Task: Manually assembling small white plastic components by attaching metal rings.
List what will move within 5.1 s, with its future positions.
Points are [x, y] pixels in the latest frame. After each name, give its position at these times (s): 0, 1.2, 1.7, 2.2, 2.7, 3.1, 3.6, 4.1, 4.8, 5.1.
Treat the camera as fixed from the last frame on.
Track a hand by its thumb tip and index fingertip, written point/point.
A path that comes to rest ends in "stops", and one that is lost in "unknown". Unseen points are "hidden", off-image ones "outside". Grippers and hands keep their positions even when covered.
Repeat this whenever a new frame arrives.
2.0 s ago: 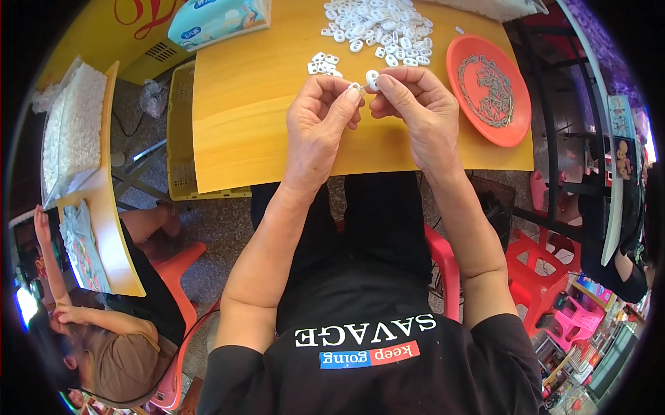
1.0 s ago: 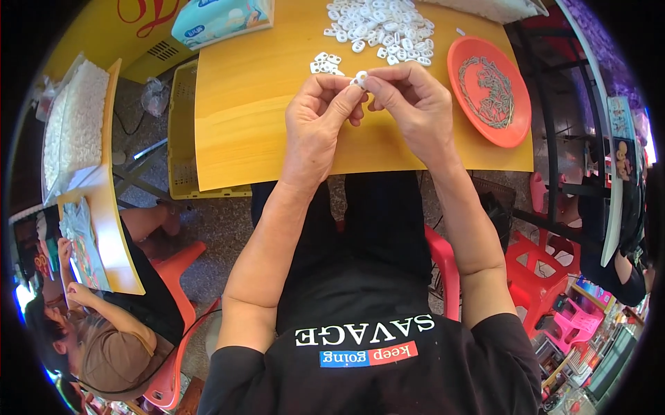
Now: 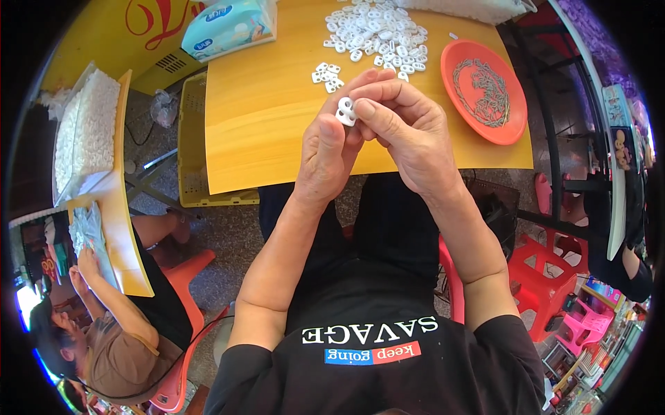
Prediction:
white oval plastic shell: [346, 107] [310, 132] hidden hidden hidden hidden hidden hidden hidden hidden
left hand: [322, 113]/[372, 73] [273, 127]/[338, 77] [295, 90]/[323, 68] [311, 92]/[335, 70] unknown
right hand: [367, 104]/[355, 98] [321, 130]/[313, 119] [272, 31]/[262, 13] [403, 95]/[393, 86] [400, 92]/[390, 83] [393, 92]/[384, 84] [404, 76]/[401, 69] [373, 80]/[374, 75] [366, 92]/[372, 85] [362, 99]/[360, 89]

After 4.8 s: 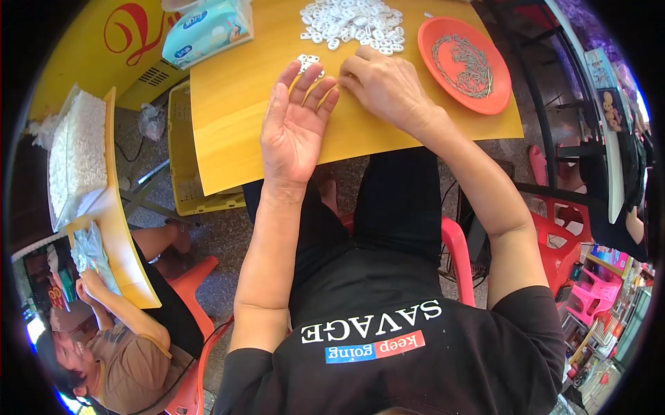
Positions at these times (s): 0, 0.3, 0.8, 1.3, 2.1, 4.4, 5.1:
white two-hole plastic insert: hidden [324, 75] [354, 93] [366, 88] [375, 91] hidden hidden
left hand: [275, 87]/[297, 62] [276, 88]/[299, 65] [356, 104]/[356, 82] [361, 96]/[360, 85] [360, 90]/[361, 81] unknown
right hand: [346, 78]/[351, 71] [342, 86]/[340, 76] [357, 81]/[352, 72] [382, 85]/[377, 74] [390, 96]/[391, 81] [468, 62]/[464, 55] [463, 67]/[460, 60]

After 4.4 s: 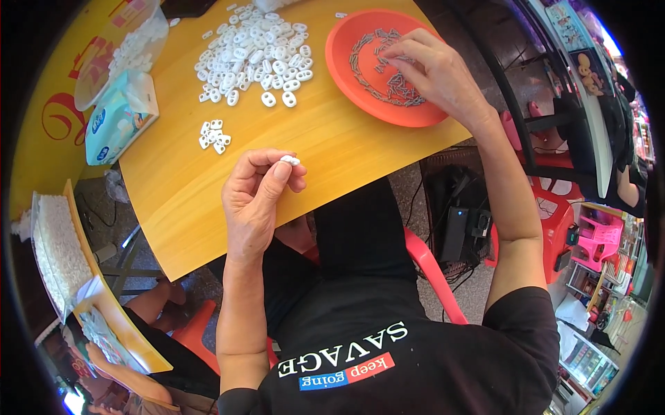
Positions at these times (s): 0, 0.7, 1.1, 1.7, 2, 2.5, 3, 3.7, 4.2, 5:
white two-hole plastic insert: hidden hidden hidden [292, 159] [291, 159] [291, 159] [277, 144] [277, 146] [280, 145] [271, 143]
right hand: [400, 61]/[394, 53] [395, 67]/[390, 60] [397, 64]/[391, 57] [383, 64]/[381, 58] [396, 56]/[395, 49] [388, 67]/[393, 63] [321, 99]/[305, 86] [292, 131]/[287, 133] [290, 135]/[296, 132] [280, 131]/[288, 131]

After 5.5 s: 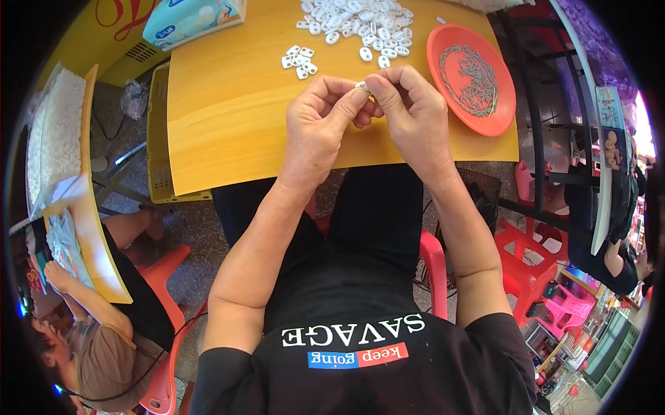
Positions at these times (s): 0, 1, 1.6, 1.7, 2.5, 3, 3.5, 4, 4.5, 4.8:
white two-hole plastic insert: [362, 86] [369, 93] [370, 95] [372, 96] [361, 86] [355, 86] [354, 86] [356, 86] [359, 88] [362, 88]
white oval plastic shell: [366, 54] [366, 54] [366, 54] [366, 54] [365, 54] [371, 60] [377, 77] [373, 85] [377, 81] [373, 76]
small metal spring: [375, 92] [377, 93] [377, 96] [379, 97] [371, 83] [364, 82] [364, 83] [364, 86] stops
left hand: [362, 89]/[361, 94] [371, 97]/[369, 98] [372, 98]/[368, 99] [372, 99]/[369, 101] [359, 89]/[359, 90] [353, 87]/[353, 88] [353, 88]/[353, 88] [353, 88]/[354, 87] [357, 91]/[356, 89] [361, 92]/[360, 87]
right hand: [373, 81]/[377, 86] [384, 93]/[391, 91] [385, 95]/[389, 95] [385, 94]/[389, 96] [378, 55]/[369, 49] [377, 55]/[362, 57] [385, 72]/[364, 68] [383, 86]/[367, 72] [391, 81]/[374, 71] [385, 78]/[372, 68]

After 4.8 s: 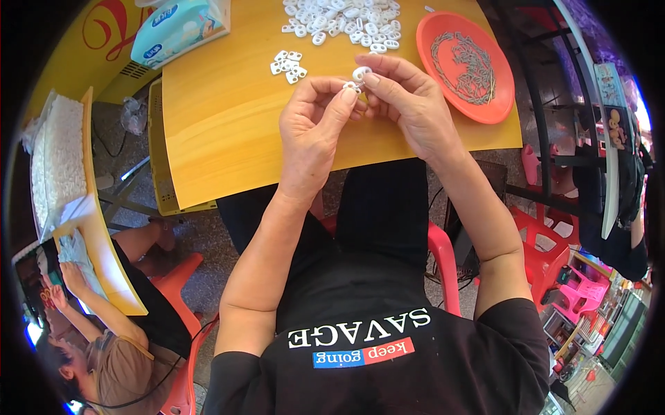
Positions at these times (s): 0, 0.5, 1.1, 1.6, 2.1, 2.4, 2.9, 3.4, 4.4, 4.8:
white oval plastic shell: [362, 74] [366, 91] [370, 80] [365, 81] [360, 78] [353, 79] [358, 102] [316, 122] hidden hidden
white oval plastic shell: hidden hidden hidden hidden hidden hidden hidden hidden [332, 67] [306, 82]
left hand: [350, 91]/[349, 87] [351, 93]/[351, 90] [351, 92]/[350, 88] [351, 91]/[351, 88] [353, 90]/[353, 90] [352, 91]/[350, 91] [362, 113]/[375, 87] [337, 129]/[352, 104] [243, 99]/[238, 73] [256, 91]/[256, 73]
right hand: [374, 74]/[360, 65] [378, 86]/[372, 85] [386, 78]/[377, 74] [376, 79]/[373, 72] [368, 85]/[369, 74] [362, 84]/[365, 79] [373, 92]/[367, 52] [339, 113]/[346, 33] [352, 85]/[343, 69] [365, 44]/[362, 36]

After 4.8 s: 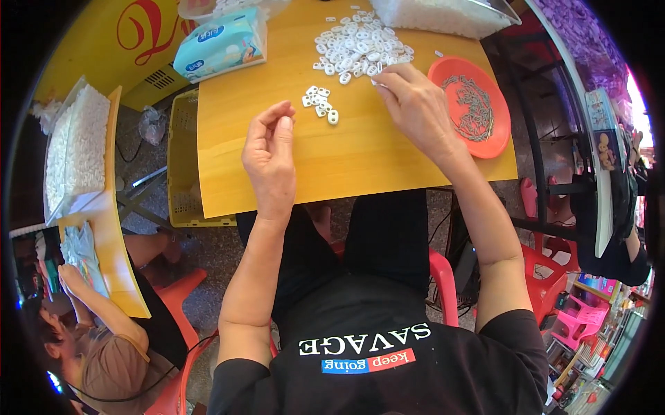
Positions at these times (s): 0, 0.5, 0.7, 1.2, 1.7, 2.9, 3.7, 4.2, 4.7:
white oval plastic shell: [332, 117] [337, 113] [362, 94] hidden hidden hidden hidden hidden hidden
white two-hole plastic insert: hidden hidden [326, 107] [325, 101] [361, 113] [382, 139] [385, 142] hidden hidden
left hand: [290, 120]/[290, 104] [289, 119]/[291, 106] [291, 119]/[293, 106] [296, 119]/[299, 107] [348, 124]/[353, 107] [373, 142]/[372, 137] [375, 146]/[375, 139] unknown
right hand: [383, 87]/[381, 79] [342, 120]/[349, 110] [360, 103]/[365, 96] [336, 105]/[330, 95] [365, 101]/[356, 96] [480, 114]/[482, 107] [473, 122]/[474, 118] [464, 126]/[466, 121] [472, 113]/[469, 105]

